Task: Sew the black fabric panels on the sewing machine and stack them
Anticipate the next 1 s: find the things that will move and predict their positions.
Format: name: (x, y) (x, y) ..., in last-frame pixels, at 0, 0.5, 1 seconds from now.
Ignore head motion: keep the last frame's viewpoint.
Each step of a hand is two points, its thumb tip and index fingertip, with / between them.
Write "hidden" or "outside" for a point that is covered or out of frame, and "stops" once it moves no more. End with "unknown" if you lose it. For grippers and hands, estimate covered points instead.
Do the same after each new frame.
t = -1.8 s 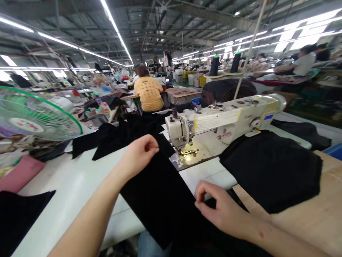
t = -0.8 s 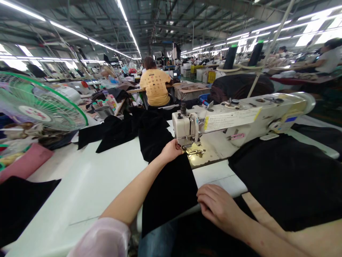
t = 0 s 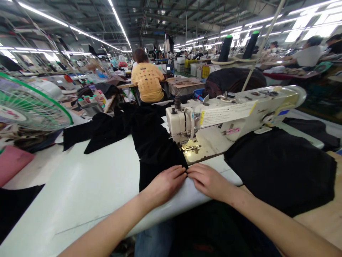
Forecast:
black fabric panel: (160, 164) (157, 144) (151, 147)
left hand: (182, 182)/(188, 176) (175, 156)/(180, 153) (166, 152)/(156, 136)
right hand: (193, 179)/(185, 178) (186, 155)/(181, 156) (193, 171)/(186, 167)

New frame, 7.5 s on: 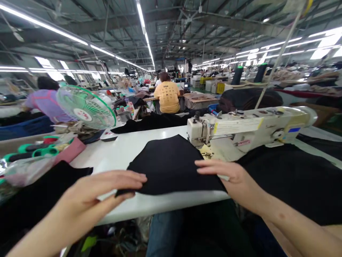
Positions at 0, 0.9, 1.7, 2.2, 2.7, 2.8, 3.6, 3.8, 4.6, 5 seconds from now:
black fabric panel: (171, 168) (176, 170) (181, 175) (181, 180) (188, 172) (190, 172) (180, 187) (185, 187) (187, 174) (190, 165)
right hand: (212, 176)/(197, 175) (194, 162)/(194, 165) (213, 162)/(212, 158) (216, 162)/(217, 160) (215, 159)/(215, 159) (215, 158)/(215, 158) (205, 201)/(205, 204) (213, 202)/(206, 204) (213, 192)/(207, 193) (217, 193)/(205, 189)

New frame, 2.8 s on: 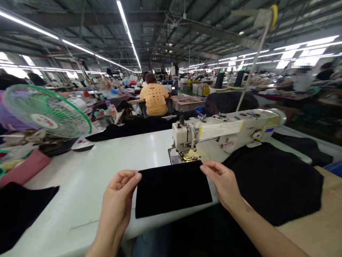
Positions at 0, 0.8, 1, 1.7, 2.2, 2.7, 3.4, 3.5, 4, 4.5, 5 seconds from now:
black fabric panel: (172, 189) (161, 209) (169, 207) (171, 190) (171, 181) (167, 160) (159, 150) (157, 147) (154, 147) stops
black fabric panel: hidden hidden hidden hidden hidden (264, 174) (264, 174) (264, 174) (266, 181) (229, 201) (207, 118)
left hand: (143, 175)/(133, 175) (169, 161)/(168, 159) (179, 166)/(177, 165) (181, 158)/(179, 156) (190, 206)/(198, 202) (182, 177)/(189, 176) (173, 161)/(171, 153) (171, 159)/(169, 151) (183, 174)/(186, 171) (201, 159)/(197, 161) (157, 108)/(151, 126)
right hand: (201, 166)/(201, 166) (193, 215)/(192, 220) (201, 214)/(194, 217) (201, 201)/(195, 204) (205, 203)/(193, 200) (193, 175)/(186, 174) (238, 173)/(237, 171) (240, 176)/(240, 177) (268, 163)/(264, 163) (271, 176)/(233, 166) (244, 127)/(243, 123)

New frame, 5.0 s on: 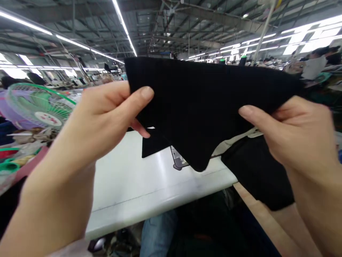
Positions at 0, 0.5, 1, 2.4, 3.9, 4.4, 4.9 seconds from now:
black fabric panel: (200, 104) (182, 186) (180, 176) (183, 180) (175, 190) (173, 180) (171, 171)
left hand: (152, 97)/(148, 116) (160, 222)/(166, 221) (163, 165)/(162, 164) (158, 162)/(156, 162) (181, 155)/(180, 154) (181, 150)/(180, 149) (189, 197)/(197, 190)
right hand: (241, 114)/(240, 109) (216, 198)/(210, 198) (193, 160)/(196, 160) (208, 158)/(211, 155) (207, 194)/(199, 196) (202, 190)/(196, 192) (203, 188)/(194, 187)

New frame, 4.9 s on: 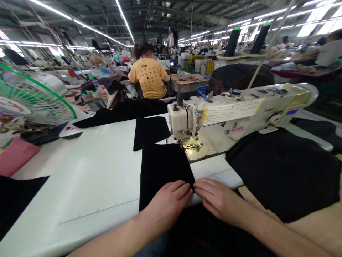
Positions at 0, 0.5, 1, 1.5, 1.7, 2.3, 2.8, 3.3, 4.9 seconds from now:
black fabric panel: (150, 131) (150, 131) (150, 131) (150, 131) (150, 131) (143, 127) (144, 126) (135, 126) (135, 126)
black fabric panel: (165, 173) (160, 148) (153, 138) (146, 167) (145, 165) (134, 180) (143, 172) (125, 159) (87, 141)
black fabric panel: (286, 171) (286, 171) (286, 171) (286, 171) (286, 171) (286, 171) (286, 171) (286, 171) (187, 198)
left hand: (186, 205)/(195, 196) (177, 165)/(184, 163) (173, 147)/(176, 142) (171, 163)/(172, 150) (173, 162)/(175, 149) (151, 128)/(156, 126) (162, 130)/(163, 125) (135, 173)/(154, 160) (160, 141)/(151, 133)
right hand: (203, 196)/(192, 194) (190, 161)/(184, 161) (190, 159)/(183, 157) (177, 170)/(172, 166) (178, 169)/(174, 164) (157, 153)/(155, 144) (150, 145)/(153, 141) (219, 171)/(212, 167) (226, 152)/(219, 149)

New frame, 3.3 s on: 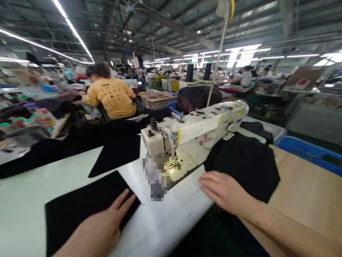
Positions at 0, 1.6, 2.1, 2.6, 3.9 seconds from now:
black fabric panel: (88, 211) (11, 207) stops
black fabric panel: (246, 166) (184, 256) outside (143, 247) (168, 252)
left hand: (107, 226)/(133, 195) (141, 187)/(128, 176) unknown
right hand: (205, 188)/(198, 184) (208, 175)/(201, 170) outside (183, 235)/(176, 236) (193, 194)/(190, 190)

